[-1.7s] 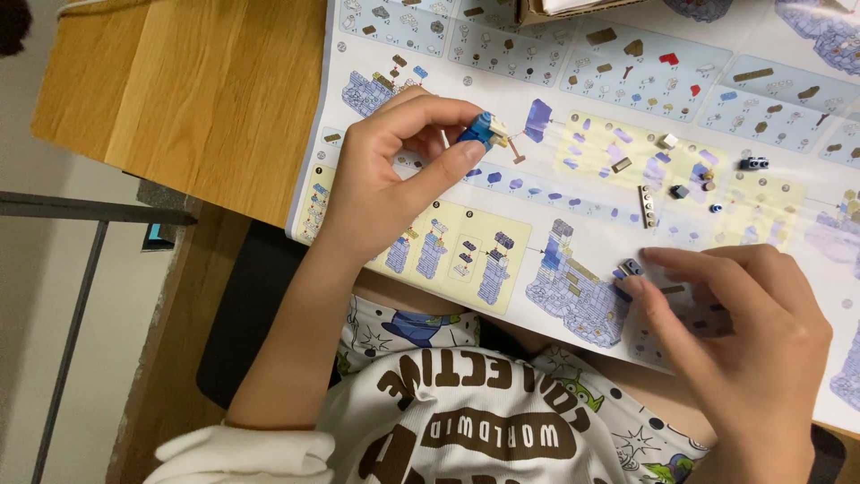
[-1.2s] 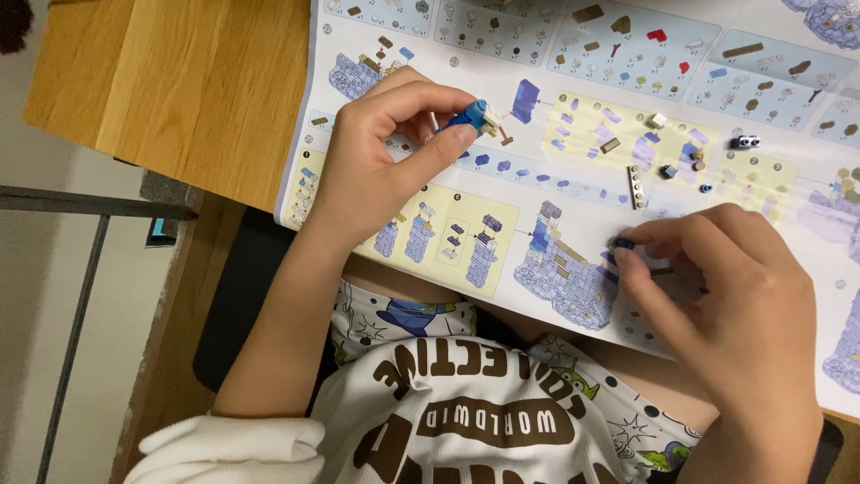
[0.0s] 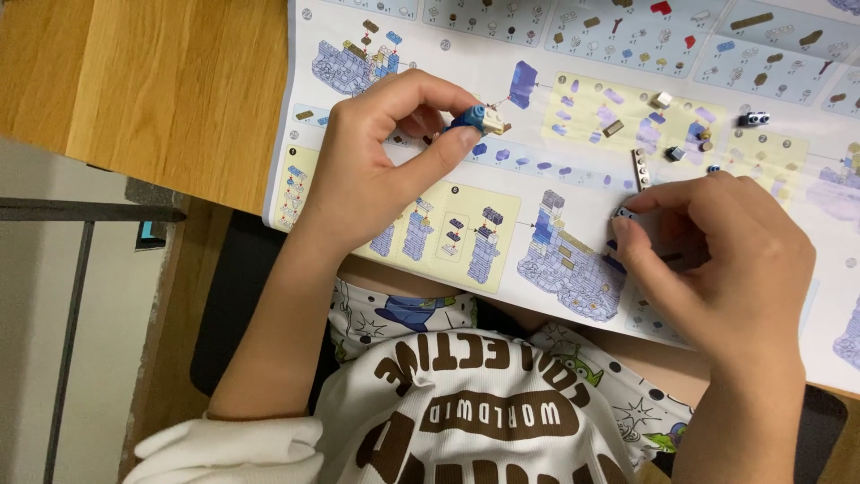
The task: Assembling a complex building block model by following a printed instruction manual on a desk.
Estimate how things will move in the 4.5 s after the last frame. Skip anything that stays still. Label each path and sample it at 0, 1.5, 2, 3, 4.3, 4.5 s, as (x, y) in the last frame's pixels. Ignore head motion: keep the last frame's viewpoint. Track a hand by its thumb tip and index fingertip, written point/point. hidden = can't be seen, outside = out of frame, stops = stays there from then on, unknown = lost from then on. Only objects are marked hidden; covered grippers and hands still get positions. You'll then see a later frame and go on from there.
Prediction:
blue and white block column: (472, 121) (657, 176) (652, 183) (638, 119) (624, 151) (681, 148)
small dark blue brick: (623, 215) (704, 188) (695, 193) (658, 87) (676, 145) (738, 142)
left hand: (472, 134)/(476, 114) (667, 196)/(683, 166) (654, 206)/(674, 169) (650, 143)/(613, 138) (646, 172)/(648, 156) (712, 174)/(708, 155)
right hand: (631, 224)/(636, 217) (708, 200)/(709, 181) (700, 203)/(700, 183) (595, 148)/(676, 58) (688, 171)/(696, 149) (739, 167)/(752, 140)

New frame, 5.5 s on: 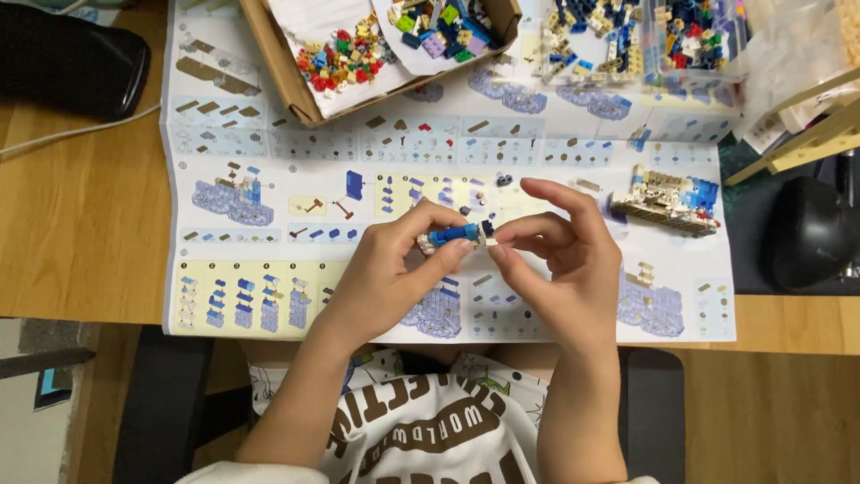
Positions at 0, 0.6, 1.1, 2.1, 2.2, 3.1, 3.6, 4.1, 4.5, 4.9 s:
blue and white block column: (454, 234) (442, 264) (437, 272) (444, 242) (443, 235) (511, 282) (509, 276) (341, 206) (341, 210) (346, 215)
small dark blue brick: (486, 229) (475, 258) (469, 270) (471, 230) (464, 219) (529, 265) (525, 256) (329, 190) (323, 192) (333, 189)
left hand: (467, 245)/(468, 232) (451, 278)/(452, 266) (447, 283)/(452, 272) (456, 253)/(451, 250) (453, 248)/(443, 253) (521, 293)/(517, 299) (517, 292)/(518, 292) (361, 223)/(356, 206) (353, 226)/(327, 176) (348, 225)/(333, 176)
right hand: (494, 245)/(526, 186) (480, 276)/(515, 232) (475, 280)/(503, 241) (483, 256)/(502, 215) (476, 265)/(493, 209) (499, 288)/(524, 253) (495, 291)/(521, 241) (463, 254)/(457, 226) (455, 256)/(440, 242) (453, 254)/(445, 228)

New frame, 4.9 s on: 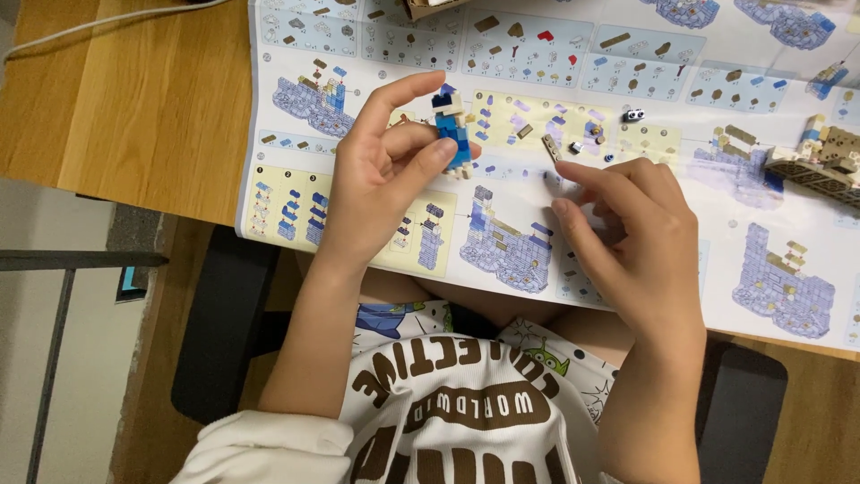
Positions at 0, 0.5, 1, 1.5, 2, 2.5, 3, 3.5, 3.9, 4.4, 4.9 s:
blue and white block column: (451, 134) (503, 185) (538, 211) (857, 220) outside (753, 216) (589, 221) (582, 226) (585, 225) (608, 238) (600, 239)
small dark blue brick: (442, 100) (501, 152) (552, 178) outside outside (783, 183) (607, 187) (605, 194) (604, 191) (625, 208) (620, 208)
tan, white and blue block model: (818, 164) (818, 164) (818, 164) (818, 164) (840, 142) (517, 266) (549, 303) (556, 304) (559, 303) (578, 316) (572, 314)
left hand: (453, 146)/(443, 86) (506, 197)/(495, 168) (537, 222)/(531, 161) (731, 162)/(723, 144) (800, 113)/(804, 139) (470, 295)/(478, 275) (504, 338)/(506, 315) (513, 336)/(513, 314) (520, 338)/(522, 310) (532, 351)/(539, 321) (526, 350)/(531, 321)
right hand: (563, 203)/(559, 170) (477, 230)/(528, 143) (505, 232)/(552, 173) (749, 212)/outside outside (749, 223)/(805, 162) (586, 222)/(610, 179) (596, 224)/(606, 181) (581, 237)/(608, 180) (597, 260)/(632, 198) (602, 257)/(625, 198)

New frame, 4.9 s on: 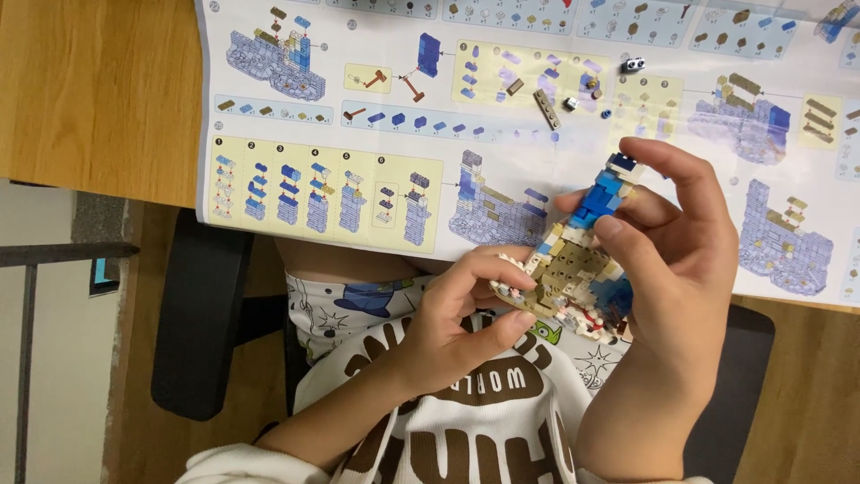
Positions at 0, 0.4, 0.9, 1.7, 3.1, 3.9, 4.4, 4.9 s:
small dark blue brick: (622, 161) (626, 162) (624, 161) (635, 155) (640, 155) (638, 154) (647, 172) (647, 183)
left hand: (522, 319)/(526, 288) (524, 319)/(525, 289) (523, 318)/(526, 288) (526, 319)/(527, 289) (530, 320)/(537, 262) (528, 322)/(525, 265) (527, 323)/(511, 252) (520, 325)/(503, 248)
right hand: (602, 216)/(627, 150) (604, 216)/(632, 149) (602, 215)/(630, 150) (607, 210)/(641, 145) (609, 211)/(645, 144) (611, 210)/(644, 145) (605, 211)/(658, 165) (596, 208)/(662, 173)

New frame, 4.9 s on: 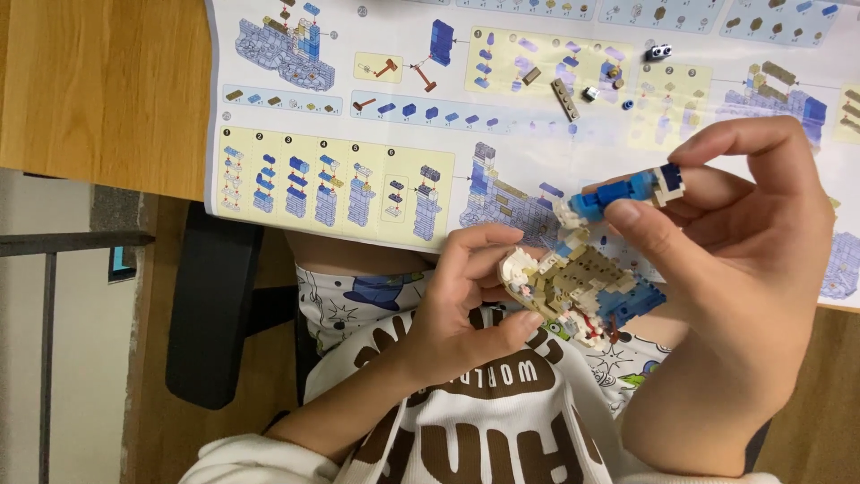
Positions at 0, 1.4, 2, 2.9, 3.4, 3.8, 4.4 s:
blue and white block column: (617, 196) (591, 226) (586, 227) (584, 233) stops
small dark blue brick: (671, 176) (631, 199) (628, 200) (628, 206) stops
left hand: (531, 323)/(515, 243) (528, 296)/(544, 225) (528, 293)/(541, 225) (527, 299)/(544, 232) (522, 295)/(537, 230) stops
right hand: (615, 202)/(688, 166) (639, 206)/(616, 194) (627, 216)/(616, 190) (626, 221)/(617, 197) (652, 204)/(605, 185) (651, 210)/(611, 186) (648, 212)/(613, 190)

